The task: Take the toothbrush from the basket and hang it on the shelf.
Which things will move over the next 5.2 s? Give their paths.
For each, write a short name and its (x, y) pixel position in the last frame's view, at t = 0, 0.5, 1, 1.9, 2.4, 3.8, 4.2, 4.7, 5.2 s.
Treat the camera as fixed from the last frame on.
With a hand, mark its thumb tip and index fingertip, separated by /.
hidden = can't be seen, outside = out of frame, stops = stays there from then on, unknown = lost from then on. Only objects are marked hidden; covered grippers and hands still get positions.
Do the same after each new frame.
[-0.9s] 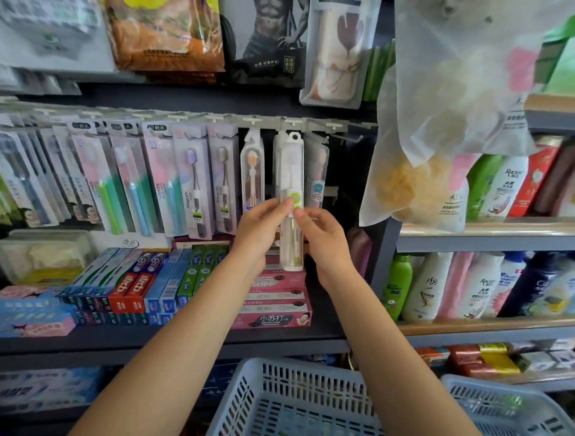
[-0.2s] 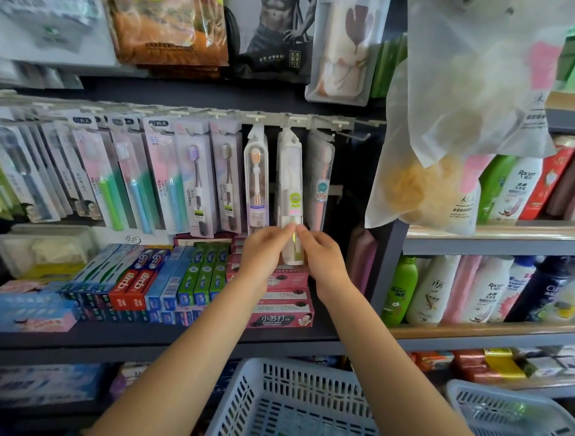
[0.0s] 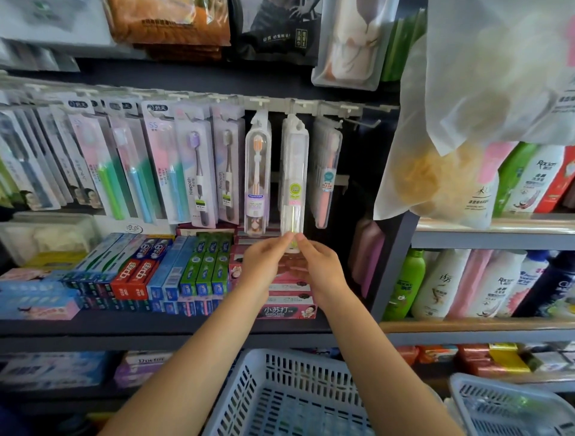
left hand: (291, 232)/(291, 237) (293, 225)/(293, 232) (253, 251)/(256, 249) (267, 229)/(266, 219) (198, 246)/(202, 246) (206, 218)/(211, 221) (206, 217)/(211, 221) (148, 218)/(154, 221) (150, 219)/(158, 219)
right hand: (296, 234)/(289, 242) (293, 223)/(286, 232) (280, 256)/(277, 261) (292, 231)/(284, 236) (237, 253)/(232, 258) (237, 219)/(229, 221) (232, 216)/(230, 221) (174, 223)/(178, 232) (173, 215)/(173, 220)

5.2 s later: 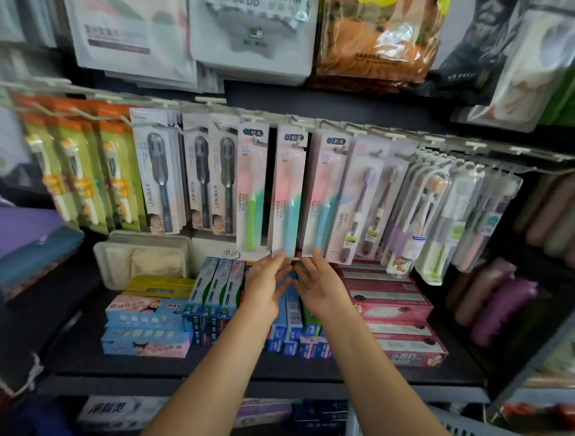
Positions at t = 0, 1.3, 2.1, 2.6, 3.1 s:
left hand: (284, 252)/(285, 251) (251, 234)/(252, 220) (235, 229)/(233, 229) (218, 227)/(222, 231) (220, 229)/(220, 229)
right hand: (308, 249)/(297, 252) (288, 250)/(292, 227) (248, 249)/(246, 250) (222, 235)/(214, 245) (218, 231)/(219, 241)

